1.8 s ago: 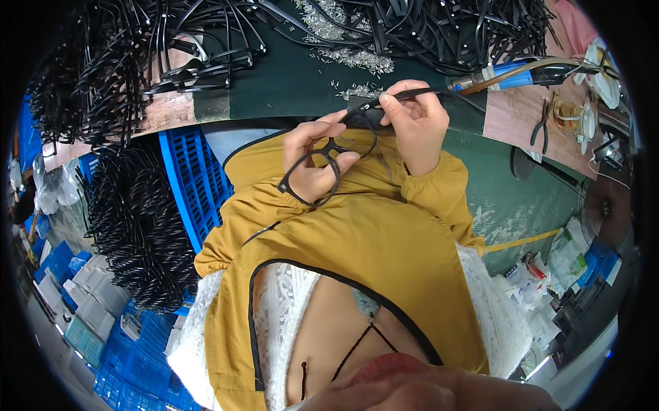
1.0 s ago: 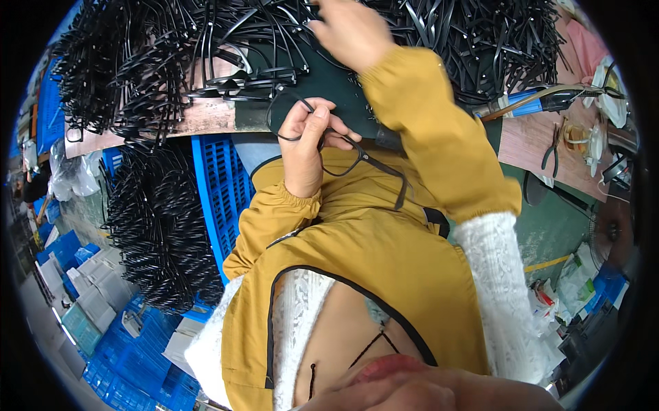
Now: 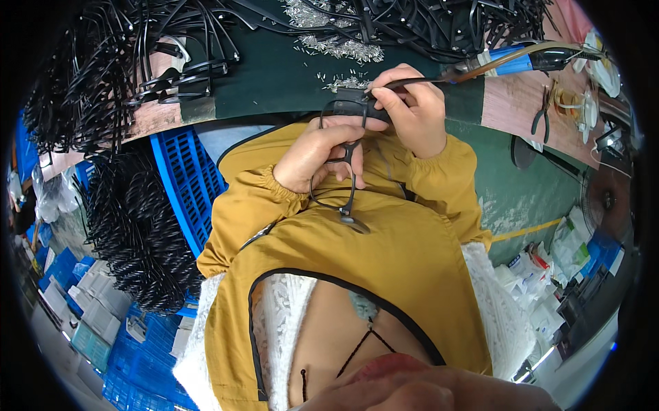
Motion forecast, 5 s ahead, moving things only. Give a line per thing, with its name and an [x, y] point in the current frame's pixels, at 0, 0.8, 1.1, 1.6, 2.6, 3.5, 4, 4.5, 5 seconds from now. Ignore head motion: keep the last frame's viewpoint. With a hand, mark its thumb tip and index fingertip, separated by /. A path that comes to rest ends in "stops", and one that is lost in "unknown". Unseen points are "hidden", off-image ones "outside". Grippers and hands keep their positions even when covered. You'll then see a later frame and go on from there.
black eyeglass frame front: [348, 154] [358, 156] [354, 154] [361, 134] [363, 161] [361, 162] stops
black eyeglass temple arm: [353, 222] [387, 225] [372, 201] [367, 240] [275, 187] [277, 189] [293, 190] [343, 211] [314, 188]
black eyeglass temple arm: [417, 80] [390, 60] [386, 60] [335, 67] [328, 71] [326, 74] [348, 64] [367, 57] [370, 62]
blue and black electric screwdriver: [510, 61] [510, 61] [510, 61] [504, 61] [472, 94] [463, 90] [506, 61] stops
left hand: [358, 125]/[381, 129] [362, 123]/[385, 130] [360, 124]/[383, 128] [364, 89]/[365, 67] [370, 123]/[385, 124] [371, 123]/[385, 126] [367, 129]/[383, 123] [368, 132]/[381, 125] [368, 128]/[378, 125]
right hand: [374, 88]/[374, 85] [365, 84]/[366, 77] [363, 86]/[363, 75] [523, 56]/[509, 39] [486, 102]/[466, 62] [476, 97]/[451, 66] [487, 72]/[496, 58] [373, 87]/[379, 82] [370, 91]/[372, 83]

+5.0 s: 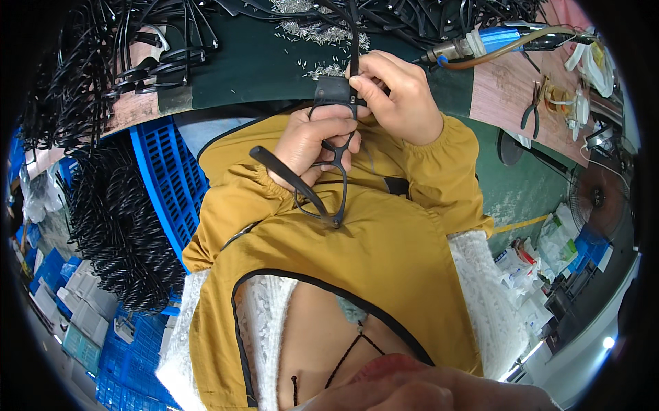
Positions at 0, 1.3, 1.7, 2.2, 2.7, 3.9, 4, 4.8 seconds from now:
black eyeglass frame front: [338, 155] [336, 155] [349, 155] [348, 155] [347, 155] [324, 149] [325, 149] [129, 98]
black eyeglass temple arm: [293, 181] [282, 174] [269, 178] [257, 182] [254, 185] [396, 137] [395, 137] hidden
black eyeglass temple arm: [354, 49] [351, 48] [318, 49] [314, 58] [313, 64] [361, 237] [361, 238] hidden
blue and black electric screwdriver: [498, 40] [498, 40] [498, 40] [467, 79] [458, 77] [447, 35] [444, 33] [499, 53]
left hand: [351, 117]/[361, 115] [352, 116]/[363, 115] [356, 117]/[372, 116] [356, 114]/[372, 116] [356, 114]/[375, 118] [338, 134]/[355, 123] [339, 133]/[356, 123] [128, 103]/[102, 102]
right hand: [353, 79]/[356, 71] [352, 79]/[355, 74] [533, 80]/[524, 57] [489, 87]/[457, 29] [437, 71]/[444, 55] [433, 19]/[421, 25] [424, 18]/[416, 27] [496, 36]/[489, 38]

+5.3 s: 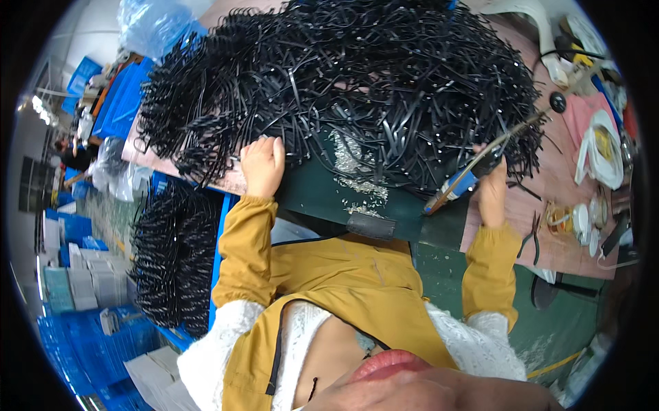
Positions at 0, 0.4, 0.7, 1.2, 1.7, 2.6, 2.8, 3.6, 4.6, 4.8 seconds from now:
black eyeglass frame front: hidden hidden hidden hidden [326, 228] [350, 220] [332, 236] [305, 211] [349, 259] [348, 259]
black eyeglass temple arm: hidden hidden hidden hidden [478, 261] [422, 225] [412, 213] [355, 221] [353, 259] [353, 258]
left hand: [279, 142]/[275, 149] [353, 88]/[350, 86] [374, 83]/[365, 77] [335, 84]/[328, 84] [334, 220]/[341, 219] [357, 221]/[357, 208] [348, 245]/[336, 220] [307, 206]/[309, 192] [355, 243]/[378, 245] [356, 243]/[378, 245]
right hand: [480, 164]/[480, 142] [471, 149]/[473, 137] [482, 144]/[480, 136] [483, 190]/[486, 183] [462, 240]/[460, 232] [399, 221]/[401, 214] [384, 216]/[388, 213] [349, 208]/[346, 184] [380, 219]/[381, 215] [378, 219]/[381, 216]

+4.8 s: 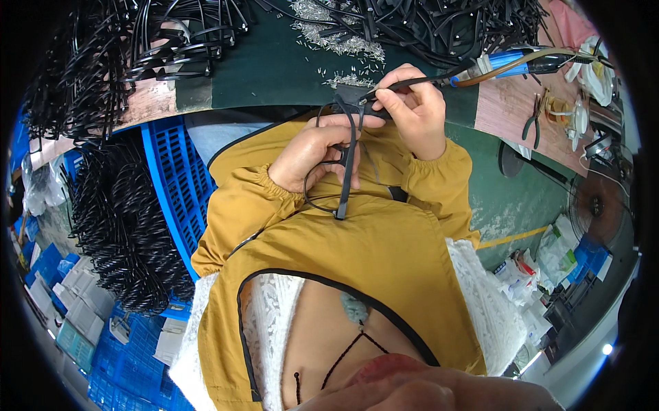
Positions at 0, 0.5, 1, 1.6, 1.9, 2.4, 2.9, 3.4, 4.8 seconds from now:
blue and black electric screwdriver: [507, 64] [507, 64] [492, 55] [473, 75] [472, 95] [479, 70] [476, 55] [463, 66] [499, 70]
black eyeglass frame front: [343, 156] [344, 152] [313, 125] [361, 164] [363, 162] [356, 167] [334, 112] [357, 163] [116, 209]
black eyeglass temple arm: [350, 154] [349, 156] [318, 127] [347, 169] [349, 170] [345, 174] [379, 160] [416, 146] hidden
black eyeglass temple arm: [417, 81] [382, 61] [291, 38] [323, 65] [323, 67] [314, 68] [421, 149] [392, 236] hidden
left hand: [352, 132]/[378, 128] [348, 123]/[375, 115] [318, 86]/[340, 77] [368, 128]/[375, 128] [371, 128]/[376, 128] [360, 124]/[373, 129] [357, 115]/[360, 86] [355, 149]/[377, 127] [124, 179]/[112, 176]
right hand: [377, 92]/[380, 88] [382, 92]/[379, 83] [516, 37]/[502, 18] [502, 74]/[474, 42] [507, 111]/[473, 65] [511, 75]/[478, 46] [508, 44]/[480, 26] [488, 50]/[451, 15] [514, 59]/[498, 41]

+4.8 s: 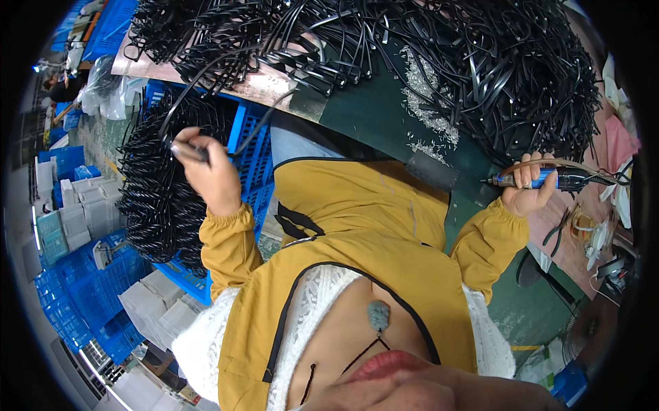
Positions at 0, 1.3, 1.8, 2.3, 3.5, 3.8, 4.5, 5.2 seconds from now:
stack of assembled black eyeglasses: [232, 51] [232, 51] [232, 40] [240, 36] [244, 46] stops
black eyeglass frame front: hidden hidden hidden hidden hidden hidden [430, 127] [392, 182]
black eyeglass temple arm: hidden hidden hidden hidden hidden hidden [505, 225] [470, 154]
left hand: [217, 134]/[207, 125] [163, 28]/[159, 21] [212, 62]/[194, 62] [208, 62]/[196, 59] outside outside [437, 122]/[446, 126] [410, 193]/[403, 160]
right hand: [555, 172]/[547, 154] [309, 5]/outside outside outside [548, 180]/[554, 171] [538, 180]/[544, 175] [497, 212]/[491, 202] [442, 150]/[445, 145]

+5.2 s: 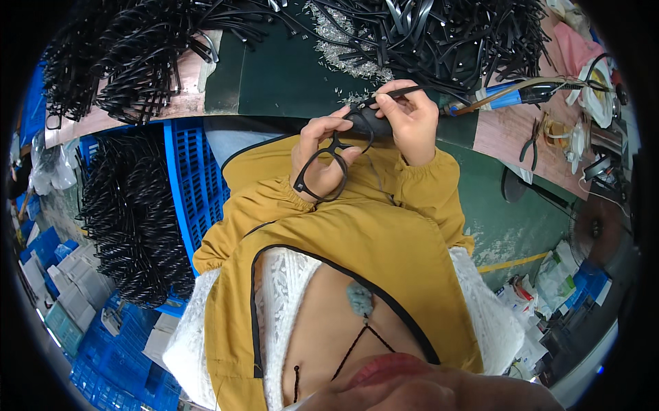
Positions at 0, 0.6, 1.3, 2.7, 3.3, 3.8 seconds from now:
blue and black electric screwdriver: [502, 98] [502, 98] [502, 98] [502, 98] [502, 98] [473, 68]
black eyeglass frame front: [335, 147] [319, 137] [279, 112] [361, 169] [379, 137] [350, 148]
black eyeglass temple arm: [410, 90] [397, 102] [364, 146] [377, 192] [377, 204] [305, 223]
black eyeglass temple arm: hidden hidden [525, 138] [399, 99] [414, 74] [303, 64]
left hand: [359, 151]/[338, 120] [346, 137]/[321, 107] [250, 86]/[295, 83] [370, 145]/[391, 147] [391, 108]/[394, 89] [357, 122]/[373, 119]
right hand: [378, 95]/[380, 89] [372, 107]/[367, 93] [432, 86]/[415, 80] [381, 110]/[384, 103] [531, 108]/[523, 84] [507, 48]/[484, 32]

